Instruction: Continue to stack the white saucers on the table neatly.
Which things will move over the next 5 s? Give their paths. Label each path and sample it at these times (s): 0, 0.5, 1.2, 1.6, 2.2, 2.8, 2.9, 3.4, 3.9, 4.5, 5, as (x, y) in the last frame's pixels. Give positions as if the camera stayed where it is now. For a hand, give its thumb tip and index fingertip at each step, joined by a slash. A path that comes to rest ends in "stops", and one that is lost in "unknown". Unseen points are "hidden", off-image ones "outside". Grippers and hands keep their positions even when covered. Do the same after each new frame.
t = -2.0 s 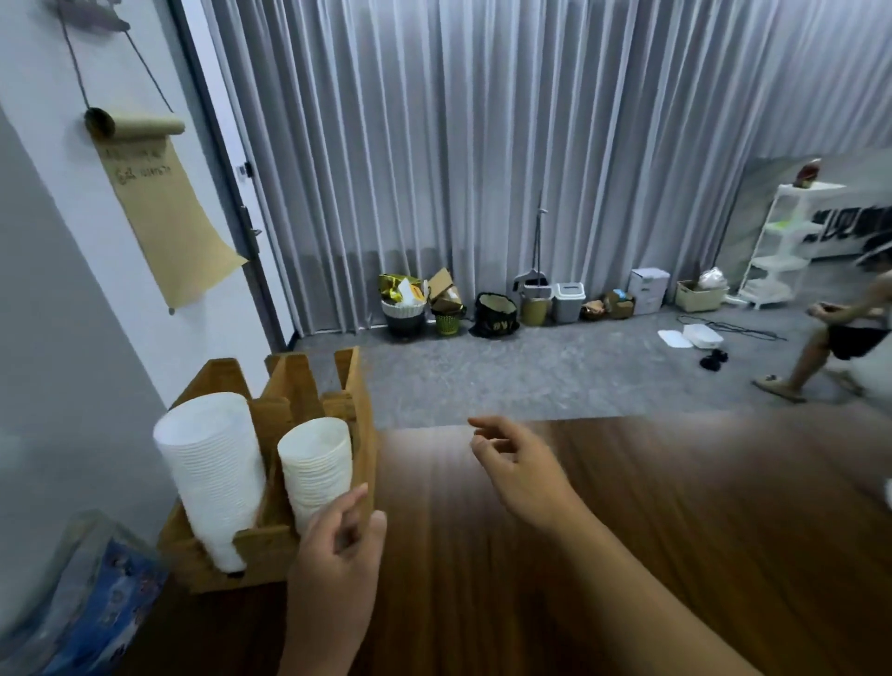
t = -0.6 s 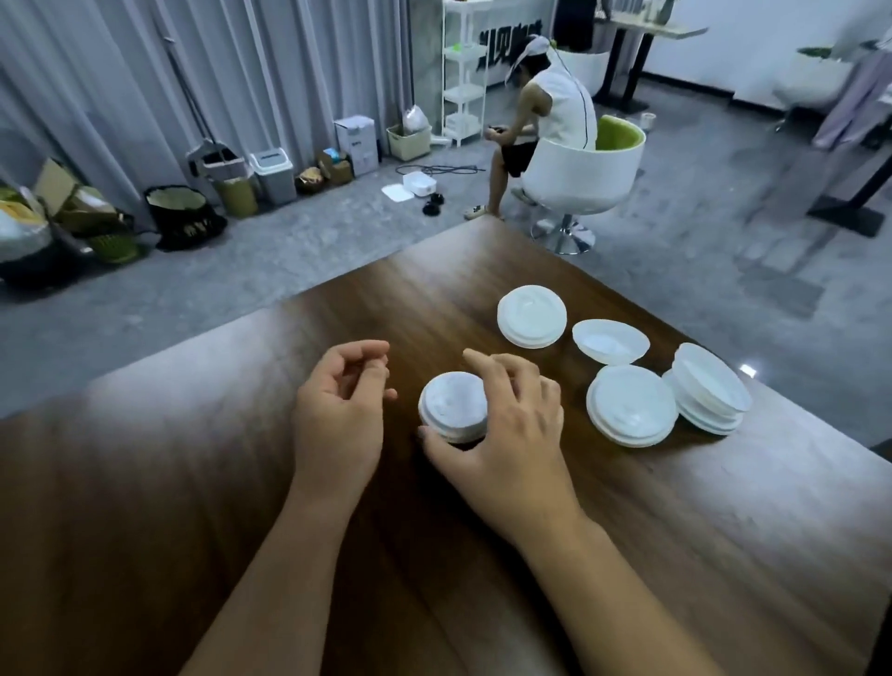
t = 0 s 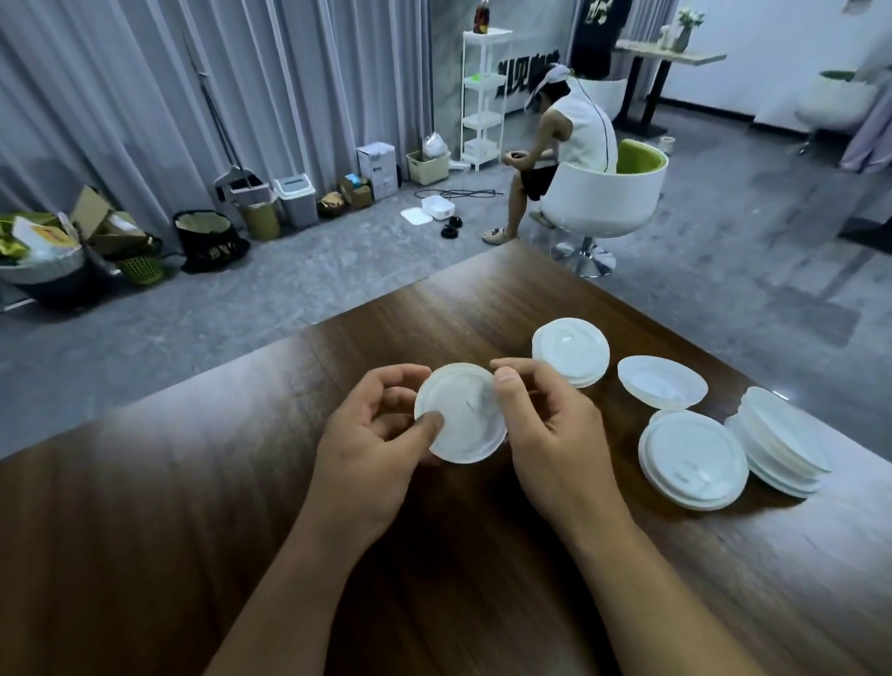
white saucer stack: (460, 413) (383, 391) (430, 396) (455, 396) (479, 392) (424, 376) (427, 382) (424, 380) (421, 384) (485, 392) (464, 387)
white saucer: (571, 347) (504, 397) (518, 404) (528, 383) (479, 391) hidden hidden hidden hidden hidden hidden
white saucer: hidden (570, 351) (570, 351) (570, 351) (570, 351) (570, 351) (573, 353) (504, 409) (509, 384) (483, 400) hidden
left hand: (440, 413)/(428, 374) (354, 386)/(348, 361) (409, 392)/(399, 367) (441, 398)/(433, 361) (445, 382)/(449, 355) (399, 379)/(389, 346) (401, 382)/(396, 349) (397, 382)/(392, 347) (396, 390)/(390, 347) (455, 396)/(453, 349) (434, 387)/(428, 361)
right hand: (506, 369)/(484, 373) (478, 400)/(498, 355) (520, 403)/(515, 358) (521, 361)/(540, 345) (501, 372)/(509, 359) (536, 400)/(571, 354) (534, 399)/(562, 374) (526, 384)/(544, 391) (527, 373)/(544, 356) (503, 372)/(499, 361) (571, 371)/(658, 339)

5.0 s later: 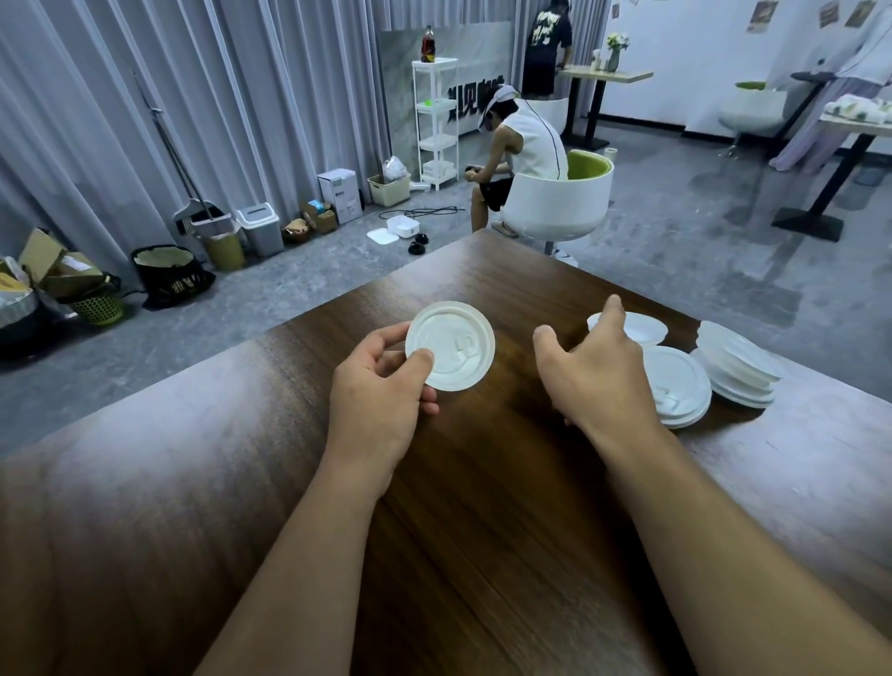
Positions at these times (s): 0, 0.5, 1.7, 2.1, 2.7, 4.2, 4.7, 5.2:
white saucer stack: (450, 346) (449, 344) (476, 346) (472, 353) (486, 358) (503, 359) (542, 373) (526, 365)
white saucer: (633, 328) (557, 332) (476, 346) hidden hidden hidden hidden hidden
small pile of white saucers: (676, 385) (676, 385) (676, 385) (676, 385) (629, 387) (561, 369) (542, 373) (526, 365)
left hand: (422, 349)/(415, 325) (422, 346)/(413, 323) (456, 341)/(445, 311) (448, 358)/(440, 325) (457, 364)/(454, 325) (488, 354)/(474, 325) (504, 355)/(494, 336) (471, 346)/(484, 330)
right hand: (546, 323)/(620, 290) (525, 352)/(531, 358) (494, 329)/(509, 330) (513, 330)/(540, 323) (596, 408)/(637, 376) (568, 367)/(574, 344) (559, 364)/(570, 354) (543, 356)/(566, 339)

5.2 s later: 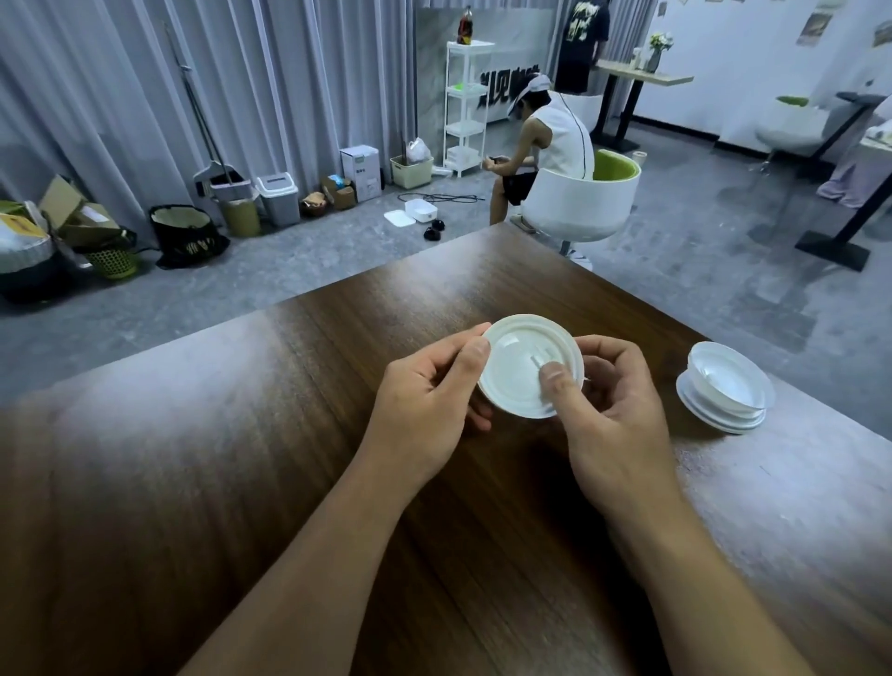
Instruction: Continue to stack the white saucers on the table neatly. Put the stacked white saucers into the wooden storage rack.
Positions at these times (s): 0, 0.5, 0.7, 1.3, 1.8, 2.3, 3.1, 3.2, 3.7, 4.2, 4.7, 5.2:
white saucer stack: (530, 365) (516, 371) (516, 373) (369, 444) hidden hidden hidden hidden hidden hidden hidden hidden
left hand: (478, 341)/(492, 325) (486, 354)/(493, 323) (488, 360)/(490, 332) (337, 451)/(314, 404) unknown
right hand: (548, 359)/(573, 344) (545, 361)/(545, 346) (545, 360)/(547, 344) (404, 417)/(400, 389) outside unknown

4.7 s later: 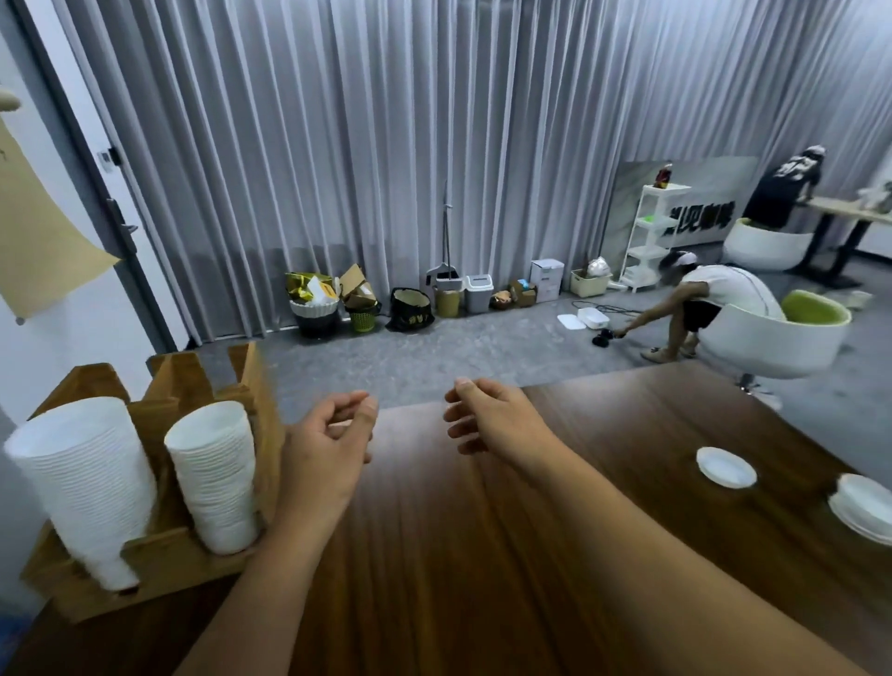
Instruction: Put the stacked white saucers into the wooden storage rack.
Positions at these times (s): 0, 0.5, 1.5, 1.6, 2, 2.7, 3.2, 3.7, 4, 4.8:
white saucer: (726, 467) (727, 468) (728, 471) (722, 470) (704, 461) (704, 467) (720, 465) (732, 477) (731, 481) (709, 474)
white saucer: (867, 499) (867, 499) (867, 499) (867, 499) (881, 497) (752, 495) (734, 486) (717, 480) (715, 483) (697, 476)
small pile of white saucers: (857, 523) (857, 523) (857, 523) (857, 523) (857, 523) (857, 523) (857, 523) (857, 523) (857, 523) (798, 505)
left hand: (368, 398)/(366, 393) (585, 422)/(587, 419) (693, 453)/(677, 451) (715, 466)/(695, 461) (697, 456)/(693, 456) (690, 470)/(686, 448) (708, 463)/(710, 454) (696, 469)/(708, 466) (714, 470)/(709, 471) (694, 467)/(687, 465)
right hand: (460, 377)/(446, 400) (700, 429)/(680, 451) (740, 487)/(742, 488) (741, 481)/(743, 486) (856, 507)/(868, 499) (767, 495)/(778, 504) (750, 482)/(778, 485) (734, 473)/(744, 480) (740, 482)/(743, 481) (789, 510)/(813, 489)

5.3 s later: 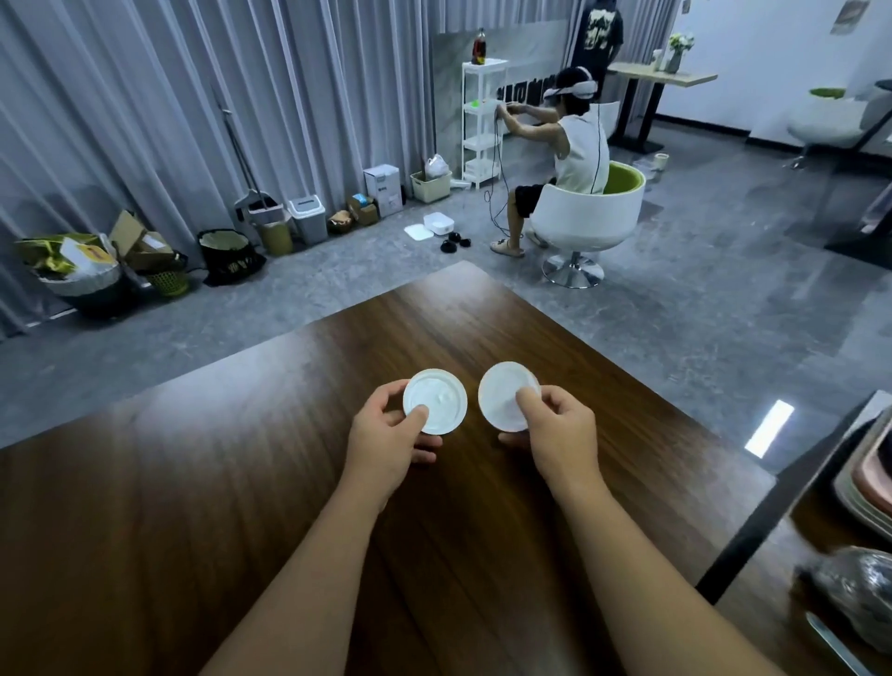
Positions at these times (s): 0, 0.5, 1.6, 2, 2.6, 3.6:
white saucer: (435, 401) (448, 407) (282, 437) outside outside outside
small pile of white saucers: (509, 396) (447, 406) (241, 455) outside hidden outside
left hand: (421, 408)/(411, 384) (431, 398)/(424, 382) (253, 447)/(247, 426) outside outside outside
right hand: (519, 391)/(515, 395) (455, 422)/(467, 410) (311, 399)/(308, 398) outside outside outside

